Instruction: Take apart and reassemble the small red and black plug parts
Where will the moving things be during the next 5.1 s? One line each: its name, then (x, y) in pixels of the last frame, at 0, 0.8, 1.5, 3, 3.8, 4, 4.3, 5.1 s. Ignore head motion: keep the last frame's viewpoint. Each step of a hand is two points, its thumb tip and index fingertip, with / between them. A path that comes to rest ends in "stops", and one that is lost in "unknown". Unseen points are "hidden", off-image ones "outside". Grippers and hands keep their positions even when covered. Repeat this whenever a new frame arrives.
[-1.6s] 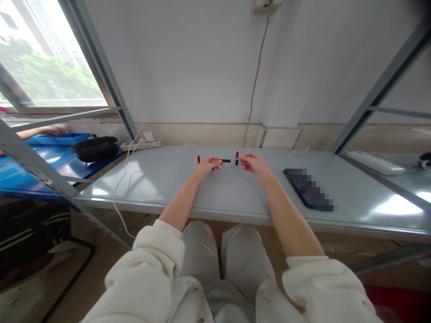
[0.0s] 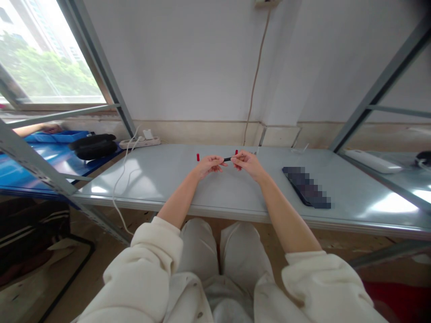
black plug sleeve: (228, 160) (226, 164) (220, 164) (202, 157) stops
left hand: (224, 160)/(223, 161) (225, 159)/(223, 159) (192, 149)/(194, 152) (191, 153)/(193, 155) (209, 153)/(211, 158) (229, 169)/(231, 160) (234, 165)/(238, 153) (224, 162)/(223, 160)
right hand: (232, 159)/(234, 160) (229, 168)/(229, 167) (220, 170)/(221, 170) (204, 163)/(204, 163) (237, 159)/(235, 161) (246, 164)/(246, 164) stops

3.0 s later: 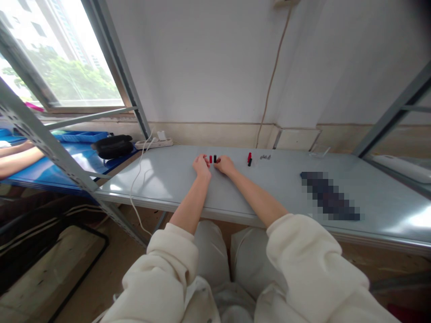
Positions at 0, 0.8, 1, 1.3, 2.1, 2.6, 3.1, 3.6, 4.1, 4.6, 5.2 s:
black plug sleeve: (250, 163) (250, 163) (250, 163) (250, 163) (241, 162) (243, 162) (241, 161) (244, 162) (245, 162) (241, 164) (239, 165)
left hand: (204, 155)/(205, 156) (222, 155)/(224, 160) (243, 172)/(244, 163) (247, 168)/(251, 155) (237, 164)/(236, 162) (239, 164)/(238, 162) (237, 161)/(238, 157) (241, 166)/(243, 156) (238, 168)/(247, 156) (239, 163)/(243, 157) (238, 162)/(239, 161)
right hand: (215, 165)/(215, 165) (251, 162)/(248, 164) (260, 168)/(260, 167) (257, 168)/(260, 167) (257, 167)/(257, 167) (250, 169)/(249, 169) (249, 170)/(248, 169) (245, 168)/(246, 167) (246, 167)/(247, 167) (242, 169)/(242, 168) (240, 169)/(240, 168)

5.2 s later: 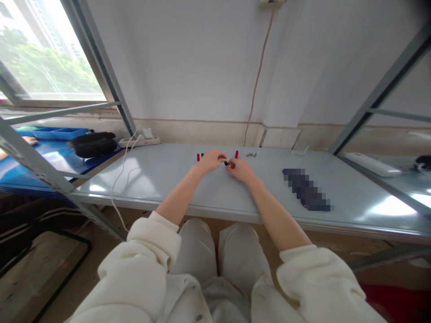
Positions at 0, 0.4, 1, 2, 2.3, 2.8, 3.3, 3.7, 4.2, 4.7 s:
black plug sleeve: (226, 163) (210, 158) stops
red plug sleeve: (236, 156) (236, 156) (236, 156) (236, 156) (236, 156) (236, 156) (234, 158) stops
left hand: (225, 160)/(226, 159) (209, 154)/(212, 155) (207, 155)/(209, 156) (206, 156)/(209, 157) (207, 159)/(210, 157) (224, 154)/(226, 151) (235, 163)/(239, 155) (235, 158)/(236, 157) (227, 163)/(227, 161) (228, 163)/(228, 161)
right hand: (227, 167)/(227, 166) (227, 165)/(227, 166) (227, 166)/(227, 167) (227, 166)/(227, 167) (228, 166)/(227, 167) (239, 164)/(238, 166) (243, 165)/(244, 165) (242, 164)/(244, 163) (240, 163)/(242, 161) (239, 162)/(239, 162)

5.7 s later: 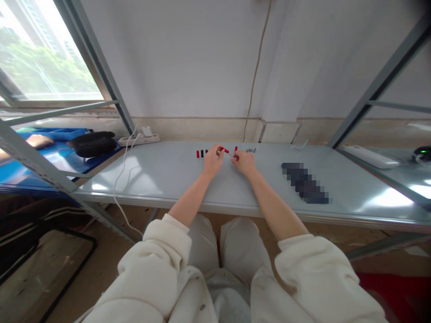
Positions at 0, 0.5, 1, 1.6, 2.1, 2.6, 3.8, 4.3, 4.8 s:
red plug sleeve: (226, 151) (230, 151) (231, 153) (228, 154) (215, 153) stops
red plug sleeve: (236, 149) (236, 149) (236, 149) (236, 149) (236, 149) (236, 149) (236, 149) (229, 149) (230, 158)
left hand: (223, 150)/(224, 147) (228, 156)/(230, 146) (227, 156)/(234, 148) (217, 147)/(220, 145) (200, 146)/(203, 146) (201, 146)/(203, 147) (229, 161)/(230, 164) (228, 155)/(230, 147) (230, 159)/(231, 158)
right hand: (234, 158)/(233, 158) (231, 157)/(232, 156) (232, 157)/(233, 156) (228, 160)/(229, 159) (216, 159)/(216, 158) (212, 160)/(215, 158) (233, 153)/(238, 152) (230, 152)/(230, 152) (231, 160)/(229, 161)

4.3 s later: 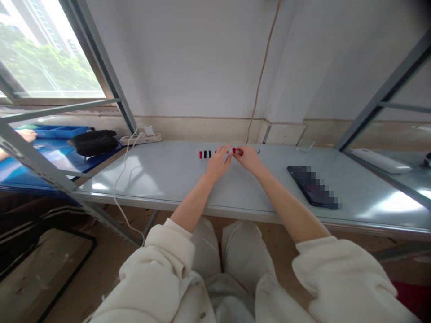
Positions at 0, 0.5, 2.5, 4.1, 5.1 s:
red plug sleeve: (234, 151) (235, 160) (223, 156) hidden (231, 155)
left hand: (232, 157)/(234, 149) (234, 161)/(235, 160) (220, 148)/(222, 155) unknown
right hand: (234, 154)/(234, 154) (234, 162)/(233, 163) (223, 163)/(227, 160) (237, 157)/(237, 160) (235, 152)/(235, 160)

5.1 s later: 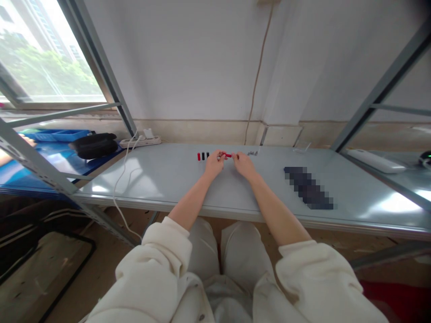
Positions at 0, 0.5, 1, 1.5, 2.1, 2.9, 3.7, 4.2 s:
red plug sleeve: (228, 156) (225, 152) (225, 156) (223, 161) (233, 153) stops
left hand: (224, 156)/(226, 154) (222, 148)/(225, 155) (223, 149)/(224, 157) (224, 152)/(224, 159) (225, 159)/(225, 157) (227, 164)/(227, 166) (228, 166)/(228, 163) (217, 162)/(213, 146)
right hand: (233, 154)/(233, 161) (235, 146)/(236, 159) (226, 153)/(228, 158) (221, 163)/(225, 164) (232, 156)/(232, 156) (236, 155)/(236, 154) (238, 158)/(238, 156) (236, 156)/(239, 152)

